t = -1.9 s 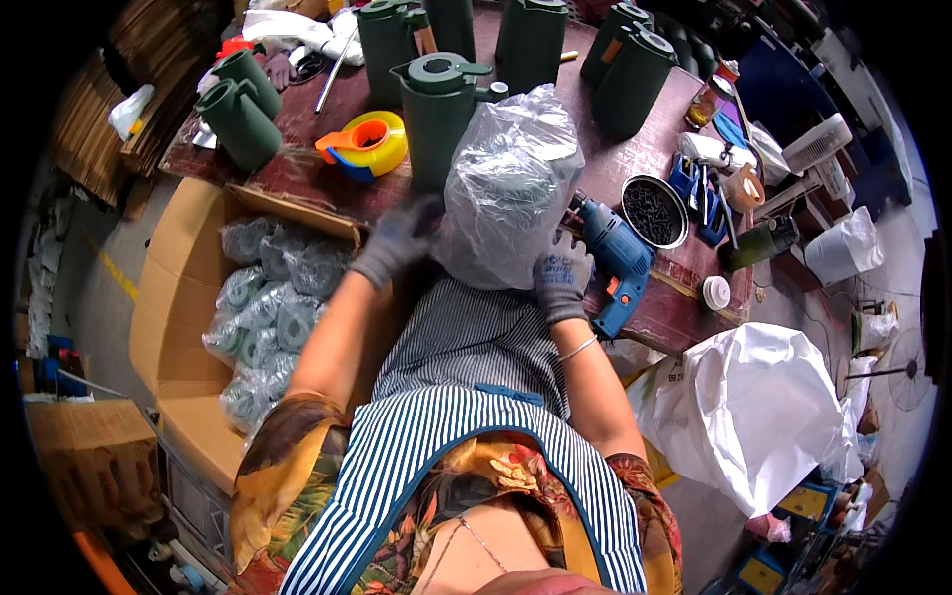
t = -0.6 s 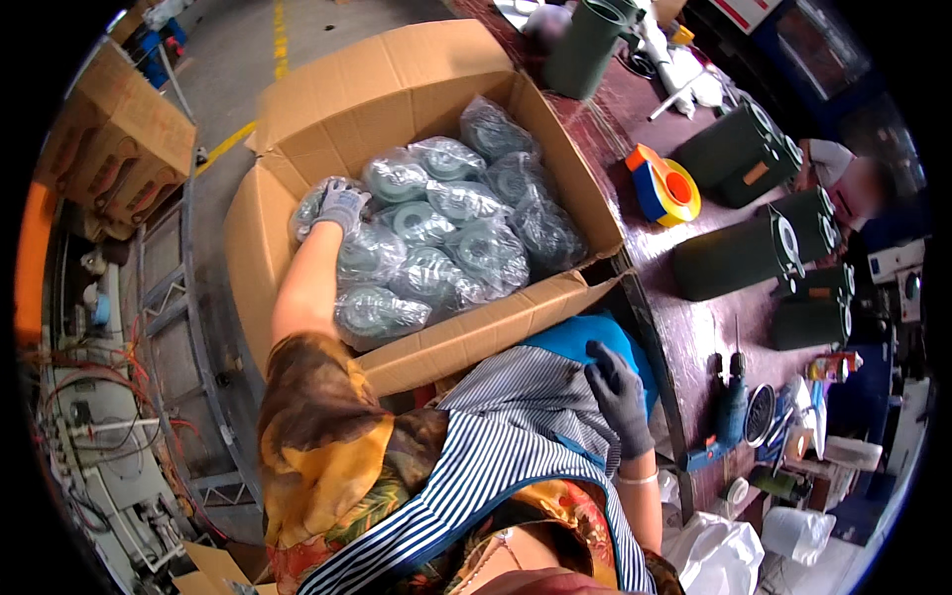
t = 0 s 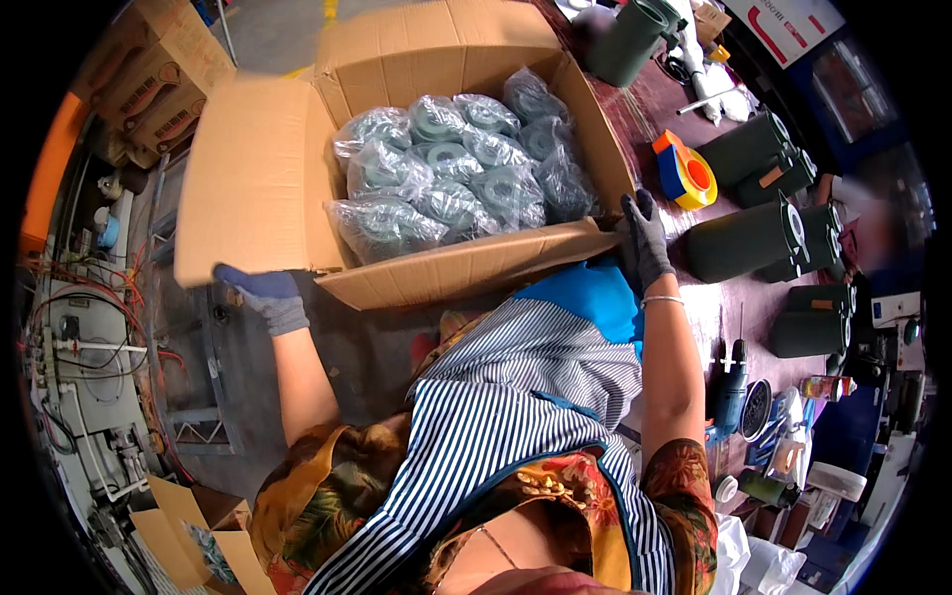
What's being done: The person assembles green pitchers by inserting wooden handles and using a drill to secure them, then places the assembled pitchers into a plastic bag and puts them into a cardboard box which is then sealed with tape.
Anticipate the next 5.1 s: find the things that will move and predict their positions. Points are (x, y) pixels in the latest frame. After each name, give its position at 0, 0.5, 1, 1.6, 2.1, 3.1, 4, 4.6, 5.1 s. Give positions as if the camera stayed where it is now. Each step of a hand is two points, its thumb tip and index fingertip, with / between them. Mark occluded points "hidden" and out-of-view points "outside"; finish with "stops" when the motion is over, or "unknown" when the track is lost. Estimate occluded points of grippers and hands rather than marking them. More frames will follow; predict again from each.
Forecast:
large cardboard box with red print: (439, 176) (457, 166) (456, 159) (416, 178) (434, 184) (407, 203) (392, 172) (393, 179) (406, 183)
left hand: (245, 262)/(263, 230) (331, 257)/(312, 227) (280, 198)/(274, 170) (238, 272)/(228, 257) (248, 193)/(241, 175) (336, 349)/(346, 345) (308, 100)/(285, 75) (326, 90)/(322, 82) (346, 70)/(329, 71)
right hand: (624, 197)/(635, 188) (649, 213)/(636, 208) (607, 235)/(592, 223) (564, 226)/(547, 242) (598, 328)/(598, 337) (650, 135)/(619, 126) (490, 241)/(501, 228) (496, 112)/(526, 94) (494, 123)/(519, 111)

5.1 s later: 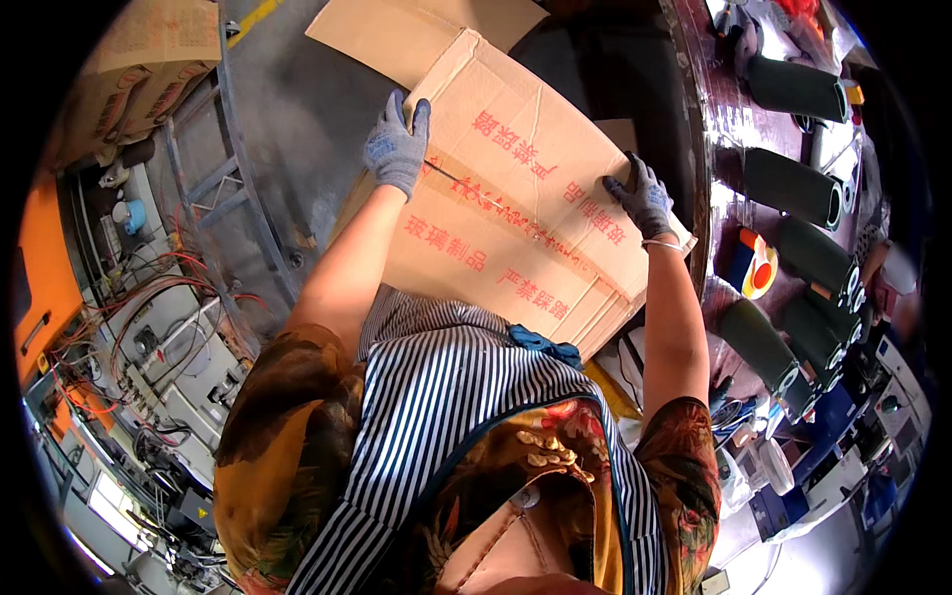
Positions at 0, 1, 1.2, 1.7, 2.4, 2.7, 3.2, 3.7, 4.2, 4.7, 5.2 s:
large cardboard box with red print: (506, 205) (503, 218) (508, 208) (498, 191) (498, 191) (498, 191) (498, 191) (498, 191) (498, 191) (498, 191) (525, 194)
blue and orange tape dispenser: (751, 263) (751, 263) (750, 264) (551, 225) (464, 219) (459, 226) (473, 214) (452, 194) (421, 185) stops
left hand: (429, 106)/(398, 90) (394, 119)/(373, 105) (408, 104)/(391, 90) (471, 197)/(474, 164) (449, 206)/(456, 193) (424, 188)/(449, 194) (376, 127)/(384, 127) (385, 117)/(393, 118) (420, 136)/(422, 134) (400, 112)/(400, 91) (541, 50)/(552, 15)
right hand: (606, 182)/(632, 155) (726, 267)/(752, 280) (738, 273)/(757, 281) (561, 257)/(570, 232) (476, 278)/(504, 217) (478, 285)/(507, 230) (479, 237)/(506, 207) (460, 213)/(486, 191) (420, 204)/(461, 184) stops

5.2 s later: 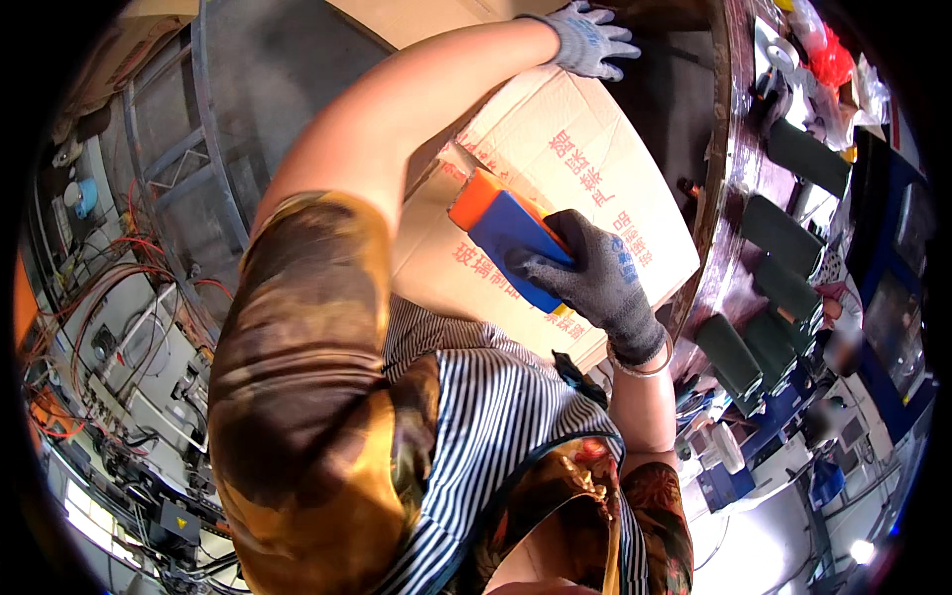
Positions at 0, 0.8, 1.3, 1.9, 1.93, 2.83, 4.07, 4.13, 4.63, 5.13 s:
large cardboard box with red print: (543, 208) (526, 225) (527, 227) (519, 227) (516, 226) (514, 230) (530, 235) (520, 230) (514, 226) (513, 217)
blue and orange tape dispenser: (512, 238) (529, 236) (523, 236) (516, 255) (513, 250) (501, 232) (531, 222) (523, 220) (563, 247) (503, 201)
left hand: (611, 82)/(626, 46) (573, 104)/(599, 101) (595, 145)/(610, 117) (646, 201)/(650, 179) (644, 197)/(649, 176) (626, 173)/(635, 157) (640, 198)/(641, 163) (644, 205)/(641, 164) (675, 256)/(690, 225) (682, 284)/(693, 257)
right hand: (516, 264)/(546, 236) (542, 260)/(557, 231) (531, 263)/(545, 226) (507, 267)/(518, 226) (506, 268)/(518, 225) (486, 274)/(502, 240) (517, 254)/(534, 228) (515, 254)/(529, 232) (507, 234)/(508, 212) (500, 266)/(509, 234)

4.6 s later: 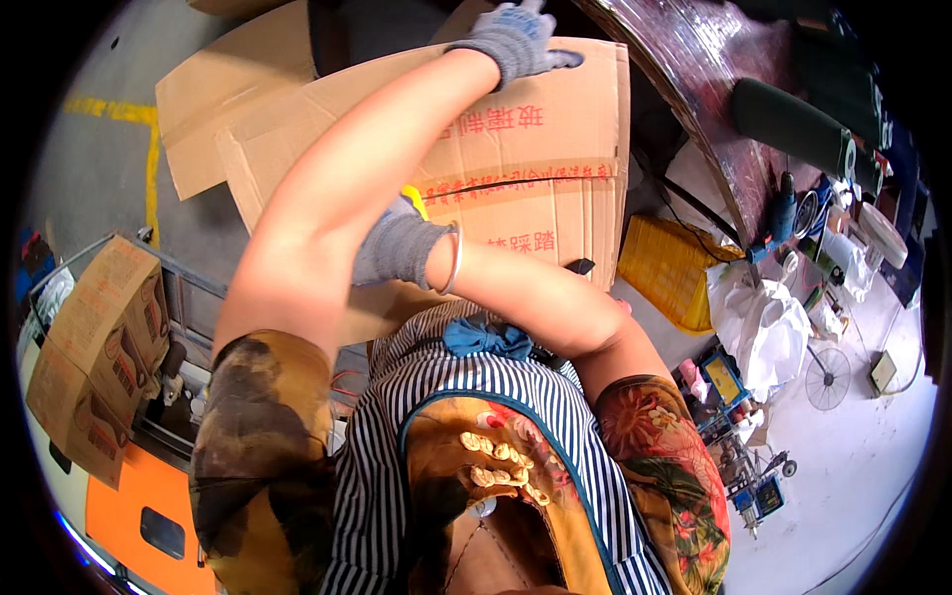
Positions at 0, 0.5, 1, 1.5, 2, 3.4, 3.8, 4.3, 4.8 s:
large cardboard box with red print: (439, 186) (434, 181) (417, 184) (410, 189) (457, 178) (489, 175) (492, 171) (504, 170) (491, 173)
blue and orange tape dispenser: (411, 204) (302, 252) (348, 250) (400, 231) (675, 216) (670, 183) (679, 187) (629, 178) (626, 152)
left hand: (575, 65)/(561, 17) (624, 85)/(607, 42) (622, 75)/(628, 55) (615, 74)/(613, 59) (614, 103)/(610, 64) (619, 116)/(605, 66) (610, 116)/(599, 65) (592, 130)/(602, 65) (582, 122)/(616, 64)
right hand: (323, 270)/(323, 246) (350, 290)/(353, 248) (357, 286)/(366, 237) (418, 263)/(422, 220) (688, 251)/(690, 209) (691, 211)/(686, 171) (700, 214)/(698, 174) (632, 208)/(642, 185) (618, 166)/(635, 170)

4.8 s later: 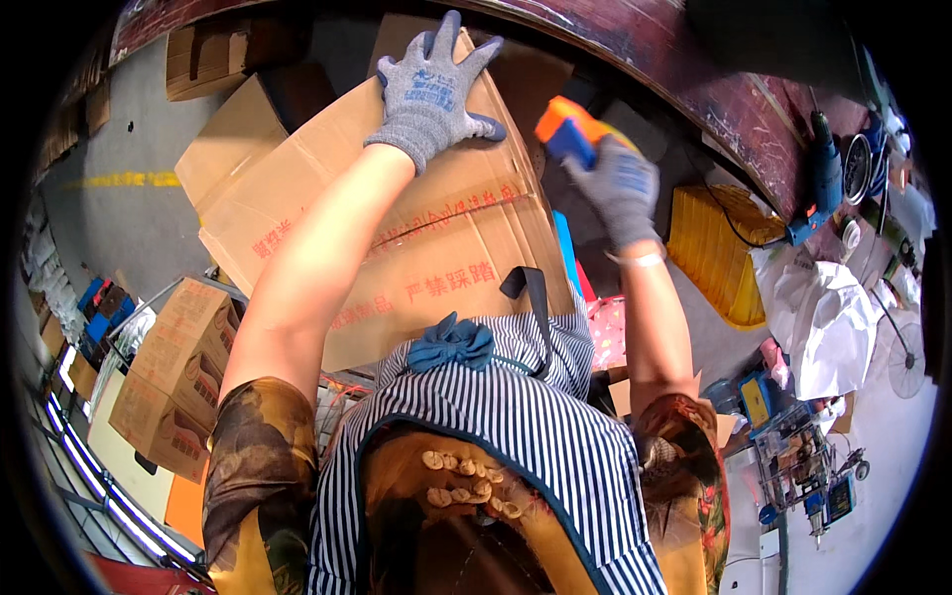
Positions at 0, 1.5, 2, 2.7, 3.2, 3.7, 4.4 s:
large cardboard box with red print: (394, 220) (367, 249) (364, 247) (363, 255) (356, 248) (395, 226) (420, 206)
blue and orange tape dispenser: (577, 135) outside outside outside outside outside hidden
left hand: (494, 124)/(505, 40) (342, 125)/(331, 98) (325, 122)/(325, 102) (287, 175)/(274, 151) (334, 208)/(287, 185) (298, 264)/(265, 259) (314, 102)/(304, 91)
right hand: (566, 158)/(599, 154) (405, 227)/(409, 238) (359, 249)/(364, 253) (367, 235)/(375, 244) (478, 227)/(464, 208) (672, 189)/(667, 159) (591, 281)/(581, 258)

